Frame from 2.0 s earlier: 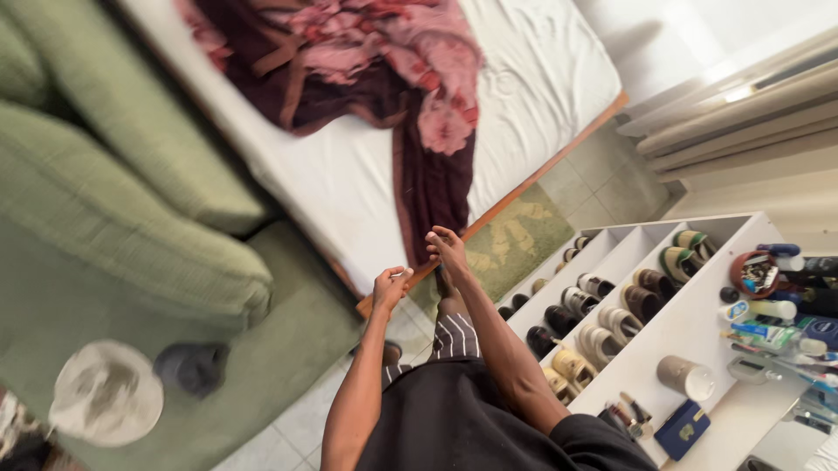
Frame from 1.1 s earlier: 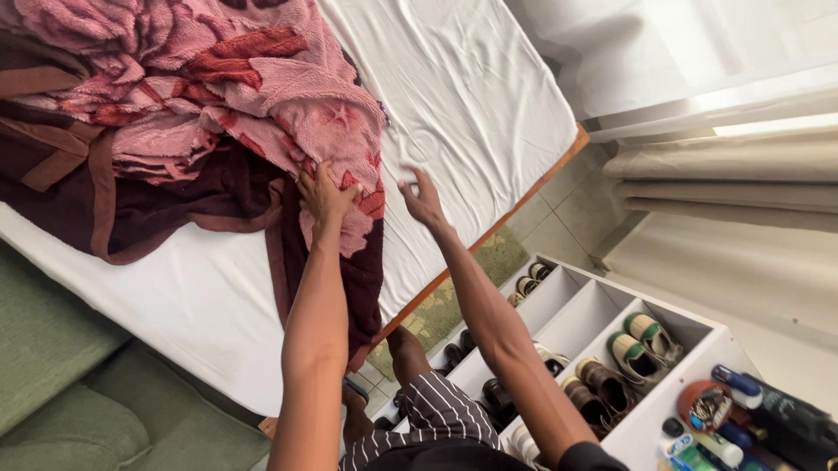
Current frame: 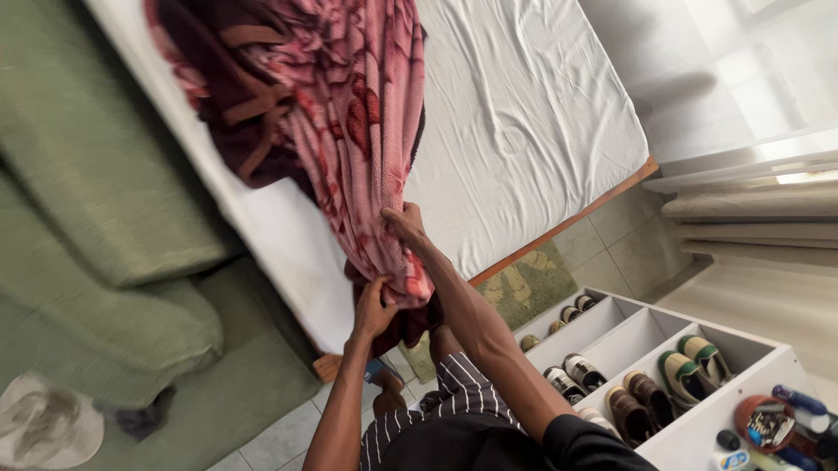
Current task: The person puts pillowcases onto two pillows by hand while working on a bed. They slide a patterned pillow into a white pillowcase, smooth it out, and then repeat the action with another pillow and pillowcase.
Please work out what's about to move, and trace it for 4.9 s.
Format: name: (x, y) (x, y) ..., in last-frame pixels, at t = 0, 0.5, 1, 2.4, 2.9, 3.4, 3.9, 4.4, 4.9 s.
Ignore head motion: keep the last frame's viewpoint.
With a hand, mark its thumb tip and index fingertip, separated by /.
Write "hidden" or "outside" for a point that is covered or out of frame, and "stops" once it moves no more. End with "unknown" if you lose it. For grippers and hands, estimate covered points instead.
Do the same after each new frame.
pink and maroon floral blanket: (334, 131) (393, 244) (447, 428) hidden hidden hidden hidden hidden hidden
left hand: (396, 298)/(387, 278) (408, 243)/(358, 226) (485, 425)/(449, 422) outside outside outside outside outside/(695, 464) outside
right hand: (384, 211)/(384, 215) (396, 387)/(405, 385) (481, 232)/(478, 262) outside outside outside outside/(557, 459) (738, 447)/(727, 407) outside

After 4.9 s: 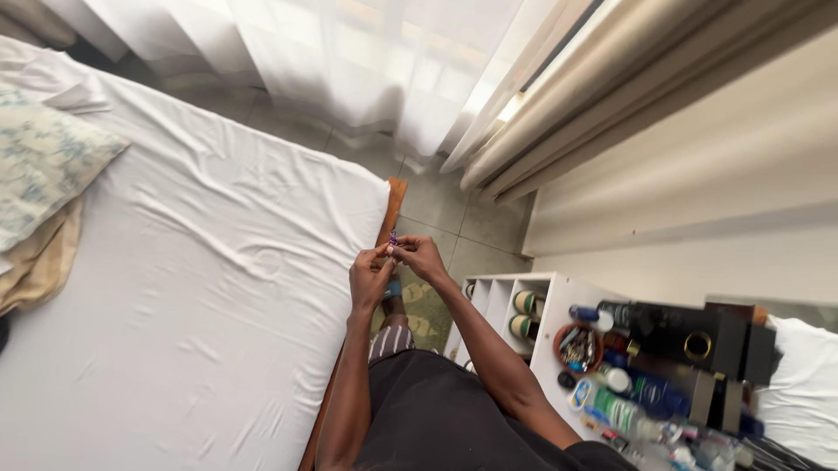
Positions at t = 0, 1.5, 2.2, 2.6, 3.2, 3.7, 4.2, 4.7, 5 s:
small purple object: (393, 239) outside outside outside hidden hidden hidden hidden hidden
white pillowcase: (59, 85) (59, 85) (59, 85) (59, 85) (59, 85) (59, 85) (59, 85) outside outside
left hand: (395, 259)/(388, 243) outside (282, 465)/outside (412, 250)/(400, 248) (413, 55)/(412, 53) outside outside outside outside
right hand: (391, 248)/(389, 245) outside (255, 463)/(256, 459) (420, 216)/(416, 219) (416, 24)/(412, 31) outside outside outside outside

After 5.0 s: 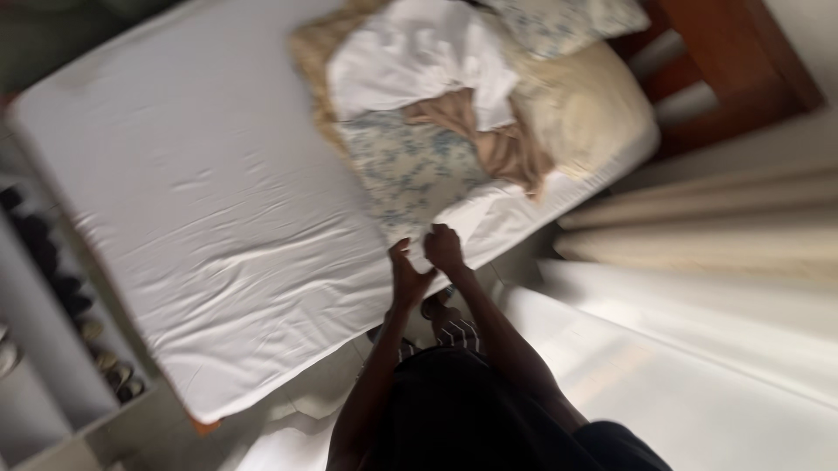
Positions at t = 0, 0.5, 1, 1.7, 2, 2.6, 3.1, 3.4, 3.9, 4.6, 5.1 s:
white pillowcase: (478, 216) (372, 240) (191, 238) (164, 197) (200, 197) (99, 105) (233, 203) (257, 220) (235, 223) stops
blue floral pillow: (406, 164) (406, 164) (406, 164) (406, 164) (406, 164) (406, 164) (406, 164) (406, 164) (406, 164) (399, 153) (359, 133)
left hand: (437, 265)/(406, 240) (321, 258)/(308, 246) (61, 356)/(49, 327) outside outside outside (205, 347)/(192, 332) (257, 355)/(255, 342) (420, 255)/(411, 253) (424, 185)/(413, 183) (386, 187)/(376, 186)
right hand: (429, 232)/(433, 235) (286, 256)/(280, 253) (254, 93)/(251, 89) outside (209, 8)/(232, 18) outside (371, 184)/(380, 200) (395, 240)/(397, 242) (431, 218)/(434, 228) (466, 190)/(464, 201) (470, 177)/(451, 173)

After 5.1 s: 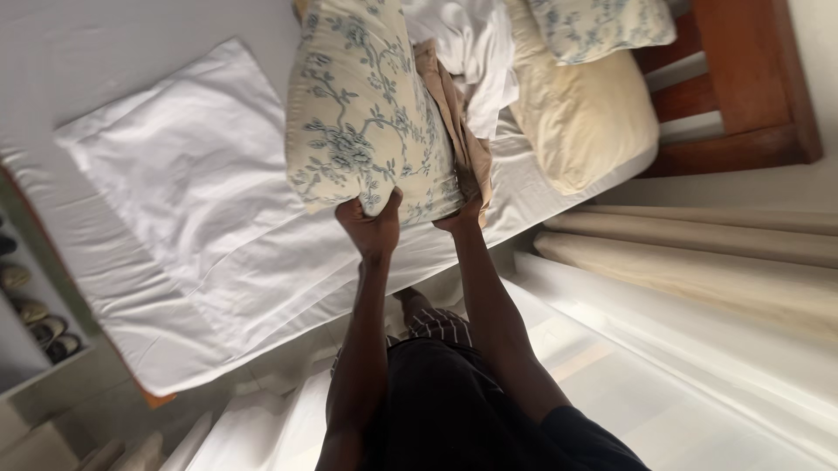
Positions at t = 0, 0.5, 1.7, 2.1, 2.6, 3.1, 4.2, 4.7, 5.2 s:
white pillowcase: (203, 196) (203, 196) (236, 187) (233, 192) (227, 192) (239, 190) (245, 184) (254, 188) (257, 178)
blue floral pillow: (367, 118) (237, 217) (204, 250) (218, 253) (205, 248) (226, 264) (133, 239) (155, 259) (184, 259)
left hand: (397, 188)/(387, 186) (172, 249)/(165, 205) (322, 245)/(304, 218) (319, 247)/(286, 219) (308, 242)/(273, 215) (234, 232)/(228, 240) (276, 198)/(248, 187) (282, 235)/(263, 215) (326, 216)/(325, 206)
right hand: (472, 173)/(452, 165) (427, 183)/(408, 180) (340, 211)/(345, 188) (342, 197)/(354, 195) (342, 201)/(348, 197) (345, 216)/(344, 228) (314, 261)/(326, 253) (332, 248)/(345, 242) (314, 249)/(342, 227)

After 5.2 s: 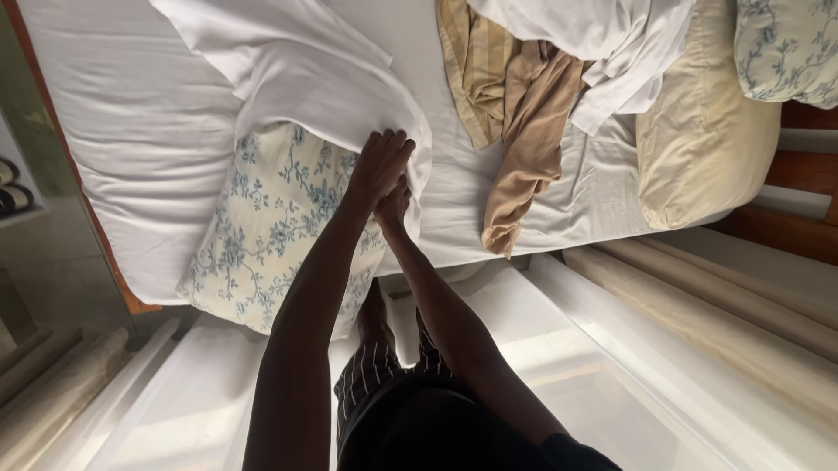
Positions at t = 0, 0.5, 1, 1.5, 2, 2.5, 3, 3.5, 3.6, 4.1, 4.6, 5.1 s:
white pillowcase: (321, 79) (307, 95) (305, 57) (307, 60) (340, 91) (358, 92) (370, 81) (373, 102) (388, 122) (297, 121) (278, 112) (310, 124)
blue floral pillow: (288, 209) (280, 218) (279, 200) (275, 189) (291, 210) (346, 223) (359, 233) (393, 258) (403, 277) (358, 261) (346, 253) (342, 250)
left hand: (401, 157)/(404, 145) (402, 195)/(406, 185) (338, 190)/(328, 168) (355, 174)/(334, 127) (326, 156)/(307, 134) (281, 165)/(266, 139) (324, 181)/(320, 166) (362, 223)/(370, 213) (366, 271)/(368, 253) (318, 252)/(303, 229) (375, 159)/(374, 149) (411, 180)/(407, 172)
right hand: (367, 185)/(403, 168) (349, 196)/(366, 178) (382, 159)/(392, 152) (380, 163)/(386, 153) (393, 287)/(392, 261) (367, 225)/(358, 212) (351, 149)/(359, 130) (374, 126)/(395, 98) (367, 120)/(389, 89) (358, 207)/(395, 180) (369, 210)/(384, 185) (362, 200)/(361, 185)

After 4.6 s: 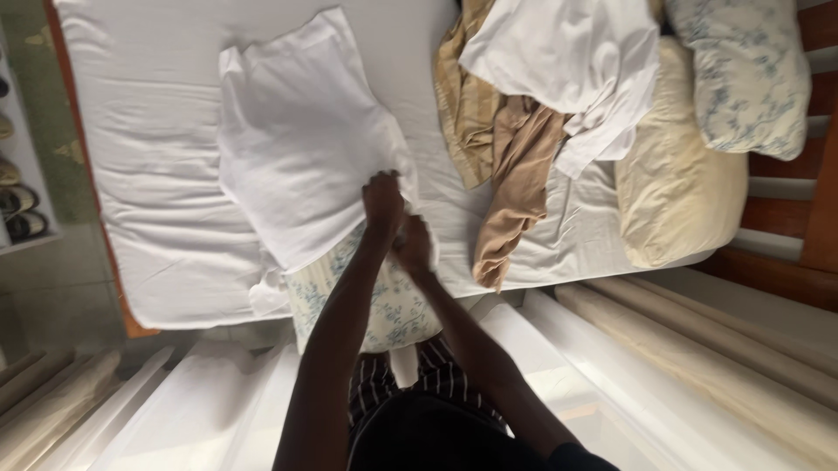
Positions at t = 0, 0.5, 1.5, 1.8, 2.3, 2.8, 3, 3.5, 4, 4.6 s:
white pillowcase: (308, 144) (337, 156) (297, 192) (356, 117) (400, 108) (393, 83) (401, 55) (379, 165) (364, 43) (398, 106)
blue floral pillow: (360, 275) (357, 272) (375, 268) (375, 251) (394, 237) (386, 210) (399, 152) (448, 62) (485, 53) (394, 228)
left hand: (394, 191)/(394, 181) (429, 209)/(425, 202) (454, 190)/(451, 190) (462, 219)/(464, 215) (318, 261)/(284, 263) (375, 283)/(332, 245) (346, 195)/(323, 159) (393, 89)/(375, 47) (448, 98)/(434, 50) (330, 266)/(339, 251)
right hand: (385, 236)/(400, 214) (379, 226)/(378, 213) (394, 210)/(410, 186) (398, 193)/(418, 166) (439, 252)/(444, 254) (431, 227)/(427, 219) (414, 195)/(410, 184) (411, 177)/(427, 140) (404, 132)/(407, 117) (391, 284)/(394, 257)

